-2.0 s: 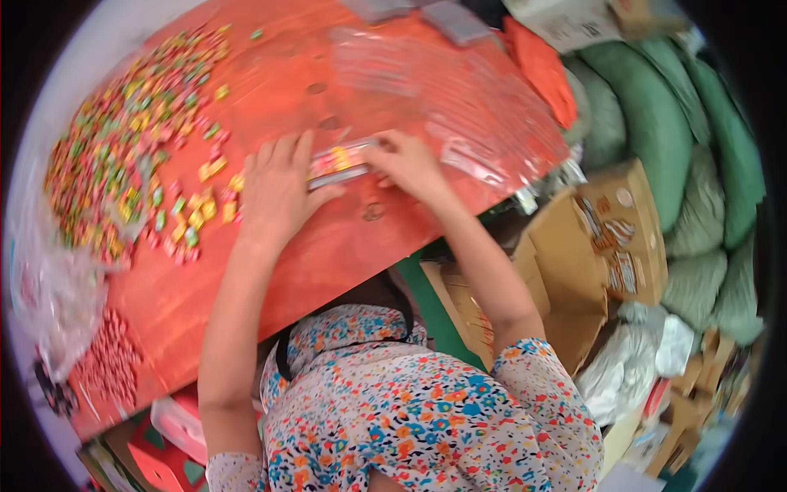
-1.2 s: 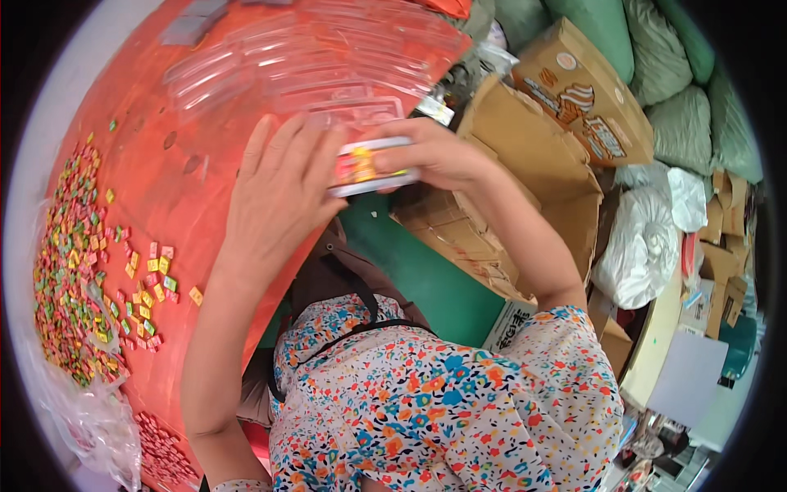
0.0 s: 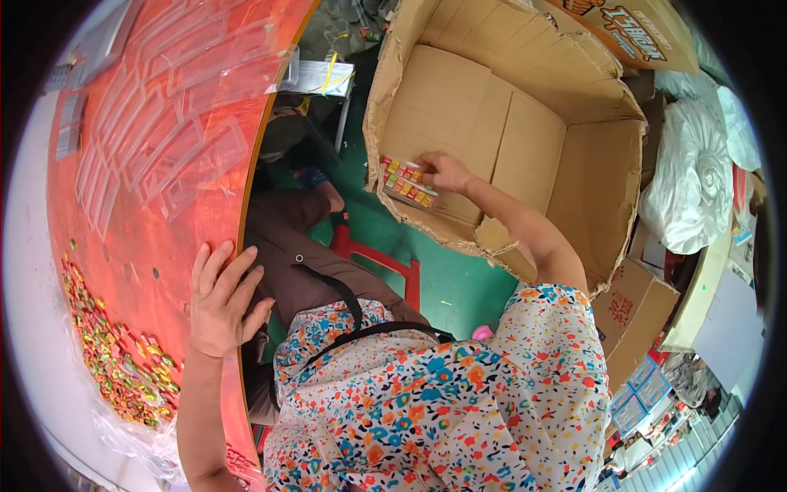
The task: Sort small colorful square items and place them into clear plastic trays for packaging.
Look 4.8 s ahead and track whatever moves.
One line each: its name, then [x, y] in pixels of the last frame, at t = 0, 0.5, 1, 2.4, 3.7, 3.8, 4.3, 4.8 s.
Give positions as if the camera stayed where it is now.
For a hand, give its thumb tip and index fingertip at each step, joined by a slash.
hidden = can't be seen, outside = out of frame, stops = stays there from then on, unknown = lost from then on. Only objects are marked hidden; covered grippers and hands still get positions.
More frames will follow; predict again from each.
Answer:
clear plastic tray: hidden hidden hidden hidden [106, 195] [116, 181] [143, 281] hidden
clear plastic tray: hidden hidden hidden hidden [87, 202] [96, 186] [122, 293] [127, 358]
clear plastic tray: hidden hidden hidden hidden [79, 185] [86, 171] [112, 276] [117, 333]
left hand: [265, 299]/[256, 272] [263, 298]/[255, 272] [263, 298]/[255, 273] [275, 294]/[264, 271] [217, 297]/[190, 278] [215, 314]/[186, 298] [243, 350]/[200, 340] [210, 361]/[195, 364]
right hand: [419, 179]/[414, 165] [414, 175]/[397, 153] [457, 218]/[454, 215] [411, 161]/[402, 147] [97, 183]/[83, 161] [100, 180]/[88, 154] [146, 278]/[122, 262] [165, 324]/[156, 328]

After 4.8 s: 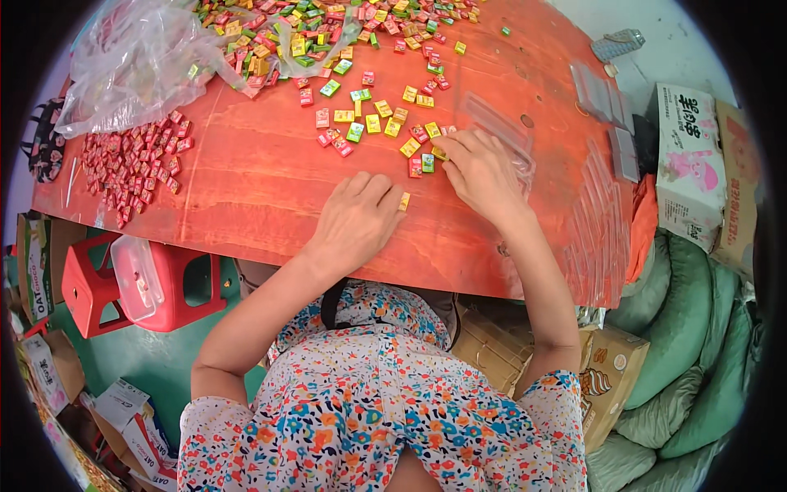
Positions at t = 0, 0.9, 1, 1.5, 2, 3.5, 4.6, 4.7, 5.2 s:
row of colorful wrapped candies: hidden [396, 195] [396, 195] [396, 195] [391, 196] [361, 198] [443, 223] [457, 224] [508, 222]
left hand: [397, 214]/[396, 190] [389, 178]/[381, 159] [408, 158]/[403, 144] [362, 161]/[351, 158] [391, 214]/[388, 156] [337, 213]/[336, 173] [394, 224]/[400, 202] [410, 224]/[419, 202] [460, 230]/[475, 192]
right hand: [446, 162]/[439, 141] [457, 168]/[459, 141] [457, 174]/[453, 148] [446, 174]/[440, 158] [429, 199]/[413, 163] [428, 163]/[419, 142] [434, 228]/[439, 212] [449, 231]/[454, 212] [499, 240]/[513, 216]

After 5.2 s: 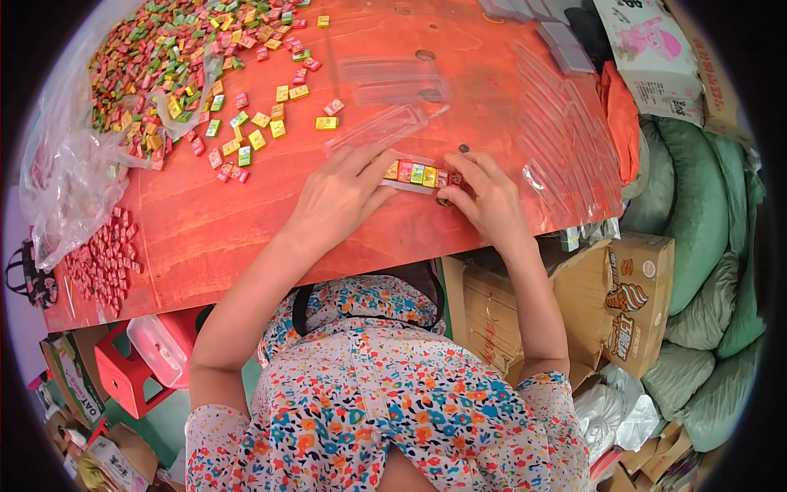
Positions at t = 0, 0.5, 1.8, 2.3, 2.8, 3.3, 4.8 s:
row of colorful wrapped candies: [416, 173] [419, 185] hidden [421, 189] stops
row of colorful wrapped candies: hidden hidden [272, 217] [274, 224] [272, 228] [278, 226] [289, 217]
left hand: [392, 198]/[390, 153] [407, 255]/[401, 176] [279, 232]/[225, 176] [238, 230]/[242, 203] [254, 260]/[237, 241] [276, 248]/[253, 226] [275, 236]/[267, 218]
right hand: [444, 190]/[448, 159] [433, 222]/[442, 171] [301, 199]/[273, 167] [287, 209]/[275, 189] [317, 213]/[301, 193] [303, 224]/[286, 195] [313, 217]/[307, 193]

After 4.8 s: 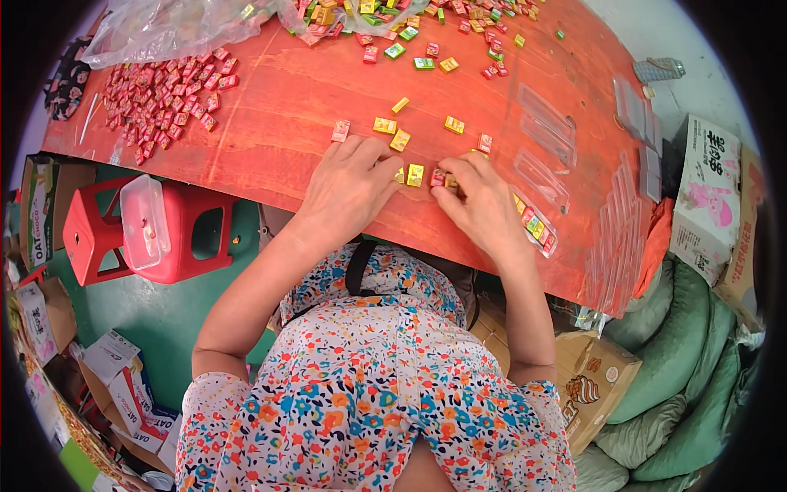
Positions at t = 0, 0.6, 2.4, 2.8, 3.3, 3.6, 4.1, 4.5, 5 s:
row of colorful wrapped candies: [416, 176] [377, 178] [404, 176] [423, 182] [563, 186] [564, 184] [553, 185] stops
left hand: [391, 184]/[397, 163] [361, 201]/[361, 157] [370, 194]/[372, 156] [379, 193]/[385, 165] [520, 184]/[524, 169] [511, 181]/[526, 155] [498, 221]/[516, 158] [384, 140]/[398, 106] [367, 164]/[371, 139]
right hand: [436, 190]/[442, 166] [430, 189]/[436, 152] [445, 190]/[456, 169] [422, 199]/[422, 172] [545, 200]/[550, 180] [545, 202]/[551, 183] [525, 214]/[545, 177] [505, 168]/[508, 140] [443, 127]/[446, 107]

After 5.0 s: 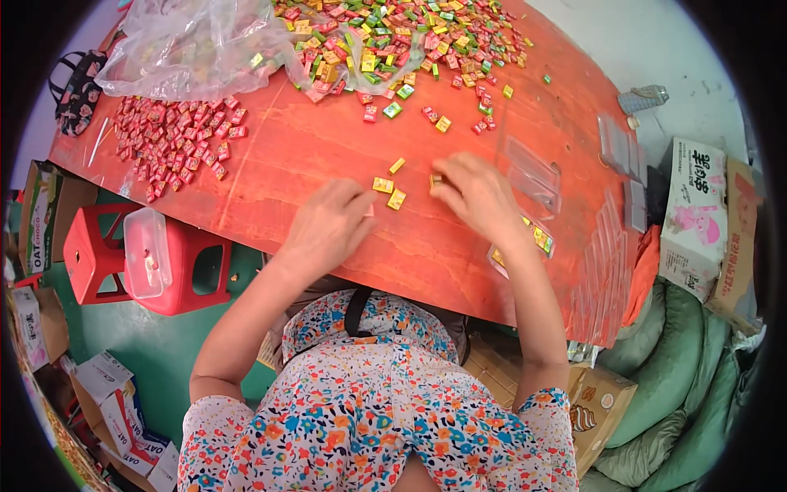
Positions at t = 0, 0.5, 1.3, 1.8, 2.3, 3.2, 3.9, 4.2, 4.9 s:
row of red and yellow wrapped candies: hidden hidden [403, 231] [408, 217] [407, 216] [427, 222] [399, 215] [400, 215] [410, 217]
left hand: [367, 217]/[372, 194] [375, 215]/[376, 190] [397, 248]/[397, 224] [388, 234]/[380, 215] [396, 228]/[391, 205] [429, 194]/[423, 183] [373, 230]/[374, 200] [393, 235]/[390, 198] [393, 236]/[396, 195]
right hand: [438, 182]/[441, 162] [423, 159]/[417, 143] [418, 216]/[401, 198] [437, 222]/[436, 194] [439, 217]/[437, 194] [468, 193]/[467, 176] [466, 164]/[462, 152] [468, 172]/[462, 155] [448, 208]/[449, 181]

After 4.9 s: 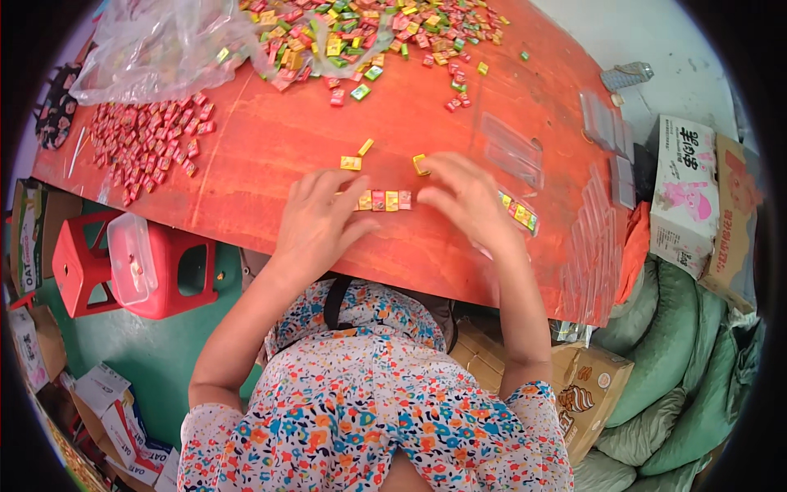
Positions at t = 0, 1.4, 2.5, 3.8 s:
row of red and yellow wrapped candies: [384, 200] [368, 200] [516, 162] [508, 194]
left hand: [367, 222]/[367, 179] [341, 219]/[340, 182] [490, 164]/[491, 147] [485, 245]/[488, 177]
right hand: [422, 190]/[423, 161] [400, 217]/[399, 178] [520, 177]/[524, 158] [503, 191]/[511, 156]

